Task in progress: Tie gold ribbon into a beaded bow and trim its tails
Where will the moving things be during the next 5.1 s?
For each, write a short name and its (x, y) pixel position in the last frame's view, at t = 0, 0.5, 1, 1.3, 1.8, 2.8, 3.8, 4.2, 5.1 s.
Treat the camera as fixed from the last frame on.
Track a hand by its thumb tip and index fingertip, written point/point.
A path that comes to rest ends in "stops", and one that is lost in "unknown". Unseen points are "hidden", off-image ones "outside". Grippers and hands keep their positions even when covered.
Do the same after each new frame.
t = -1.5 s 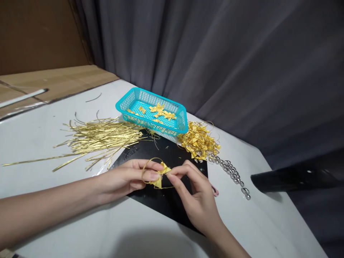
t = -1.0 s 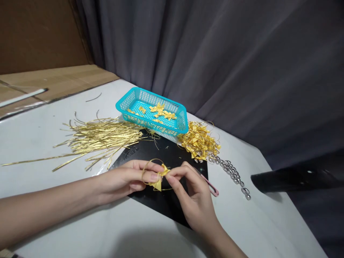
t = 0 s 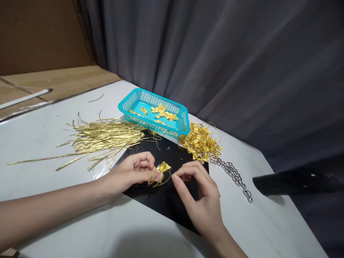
gold ribbon bow with bead and cord: (160, 171) (161, 170) (161, 172) (161, 170) (161, 174) (157, 187) stops
sewing needle: (173, 174) (171, 175) (168, 175) (167, 173) (163, 179) hidden hidden hidden hidden
left hand: (166, 173)/(150, 170) (164, 173)/(148, 173) (165, 174)/(148, 172) (167, 173)/(148, 173) (168, 178)/(147, 172) (158, 191)/(146, 183) (160, 192)/(147, 184) (158, 192)/(146, 185) (163, 191)/(147, 182)
right hand: (175, 175)/(175, 180) (164, 184)/(160, 190) (174, 179)/(173, 179) (173, 176)/(169, 178) (167, 180)/(162, 188) (164, 187)/(160, 191) (236, 181)/(237, 190) (256, 184)/(263, 195) (165, 186)/(160, 191)

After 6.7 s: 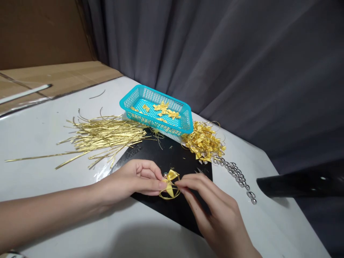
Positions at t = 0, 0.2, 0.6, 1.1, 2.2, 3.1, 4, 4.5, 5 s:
sewing needle: (173, 184) (174, 185) (174, 184) (170, 183) hidden hidden (171, 177) stops
left hand: (170, 186)/(163, 184) (171, 184)/(163, 184) (171, 185)/(162, 183) (170, 180)/(156, 179) (166, 179)/(145, 173) (165, 179)/(145, 172) (165, 176)/(142, 170) stops
right hand: (184, 190)/(177, 190) (185, 189)/(178, 189) (186, 189)/(177, 189) (181, 187)/(175, 190) (170, 184)/(186, 201) (168, 183)/(182, 196) (172, 182)/(186, 198) stops

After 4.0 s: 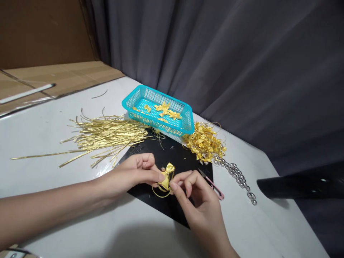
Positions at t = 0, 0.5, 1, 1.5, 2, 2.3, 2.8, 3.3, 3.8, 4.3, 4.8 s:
gold ribbon bow with bead and cord: (167, 176) (167, 177) (167, 177) (167, 177) (166, 178) (165, 179) (163, 173) (164, 176) (157, 182) (163, 179) (171, 187)
left hand: (167, 175)/(145, 169) (167, 176)/(145, 170) (167, 176)/(145, 169) (168, 176)/(145, 168) (167, 180)/(145, 170) (167, 180)/(146, 170) (163, 176)/(144, 165) (162, 178)/(146, 169) (152, 184)/(149, 184) (167, 179)/(151, 172) (173, 188)/(151, 179)
right hand: (174, 182)/(188, 197) (175, 183)/(189, 199) (174, 182)/(189, 197) (174, 182)/(187, 196) (172, 182)/(187, 198) (172, 182)/(186, 199) (170, 180)/(176, 184) (171, 178)/(175, 177) (163, 185)/(157, 183) (168, 181)/(164, 178) (177, 184)/(176, 189)

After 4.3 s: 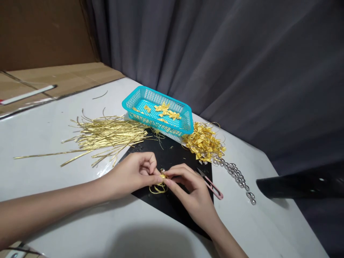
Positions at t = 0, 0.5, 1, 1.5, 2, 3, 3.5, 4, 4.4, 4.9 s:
gold ribbon bow with bead and cord: (162, 178) (170, 185) (171, 191) (171, 192) (171, 193) (169, 185) (165, 187) (164, 182) (163, 181) (165, 183)
left hand: (166, 178)/(150, 171) (171, 186)/(150, 178) (171, 194)/(160, 190) (172, 195)/(159, 187) (172, 193)/(159, 186) (168, 183)/(154, 173) (171, 179)/(159, 174) (169, 185)/(158, 175) (167, 185)/(158, 173) (166, 184)/(155, 173)
right hand: (167, 180)/(164, 177) (175, 182)/(174, 187) (176, 190)/(177, 196) (177, 191)/(176, 195) (177, 191)/(176, 197) (185, 174)/(184, 176) (178, 178)/(177, 182) (181, 175)/(182, 178) (179, 175)/(179, 179) (181, 174)/(182, 180)

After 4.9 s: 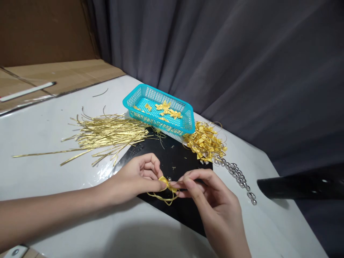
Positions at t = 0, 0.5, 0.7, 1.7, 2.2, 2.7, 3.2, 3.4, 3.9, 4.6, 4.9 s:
sewing needle: (180, 180) (179, 178) (179, 178) (176, 178) (169, 177) (167, 180) (168, 179) (170, 178) (176, 178) (192, 180) (201, 184)
left hand: (168, 185)/(157, 173) (169, 180)/(160, 173) (168, 180)/(160, 174) (168, 180)/(166, 183) (155, 179)/(157, 182) (155, 180)/(158, 185) (155, 178)/(155, 183) stops
right hand: (185, 176)/(185, 181) (186, 174)/(184, 178) (185, 172)/(185, 176) (186, 171)/(186, 174) (173, 173)/(173, 175) (171, 176)/(171, 179) (174, 175)/(172, 179) (175, 174)/(174, 177) (184, 172)/(183, 175) (201, 174)/(199, 176) (209, 179)/(205, 181)

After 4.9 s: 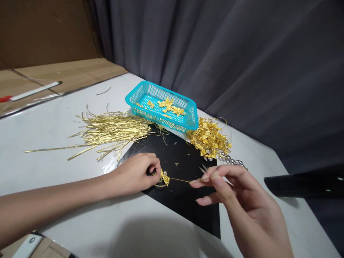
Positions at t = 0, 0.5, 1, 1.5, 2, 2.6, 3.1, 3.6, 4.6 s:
gold ribbon bow with bead and cord: (164, 178) (164, 178) (164, 178) (166, 177) (167, 176) (170, 181) (172, 181) (173, 170) (167, 172)
sewing needle: (204, 178) (232, 185) (241, 191) (222, 177) (237, 177) (231, 180) hidden hidden (175, 174)
left hand: (158, 173)/(158, 178) (157, 174)/(157, 178) (156, 174)/(157, 178) (173, 176)/(164, 176) (167, 168)/(166, 166) (168, 181)/(165, 173) (169, 181)/(164, 183) (173, 169)/(167, 171) (162, 171)/(164, 170)
right hand: (212, 173)/(208, 176) (236, 179)/(229, 180) (243, 188)/(237, 188) (226, 174)/(223, 178) (242, 173)/(238, 179) (233, 171)/(231, 175) (252, 176)/(259, 187) (287, 191)/(283, 197) (176, 175)/(175, 175)

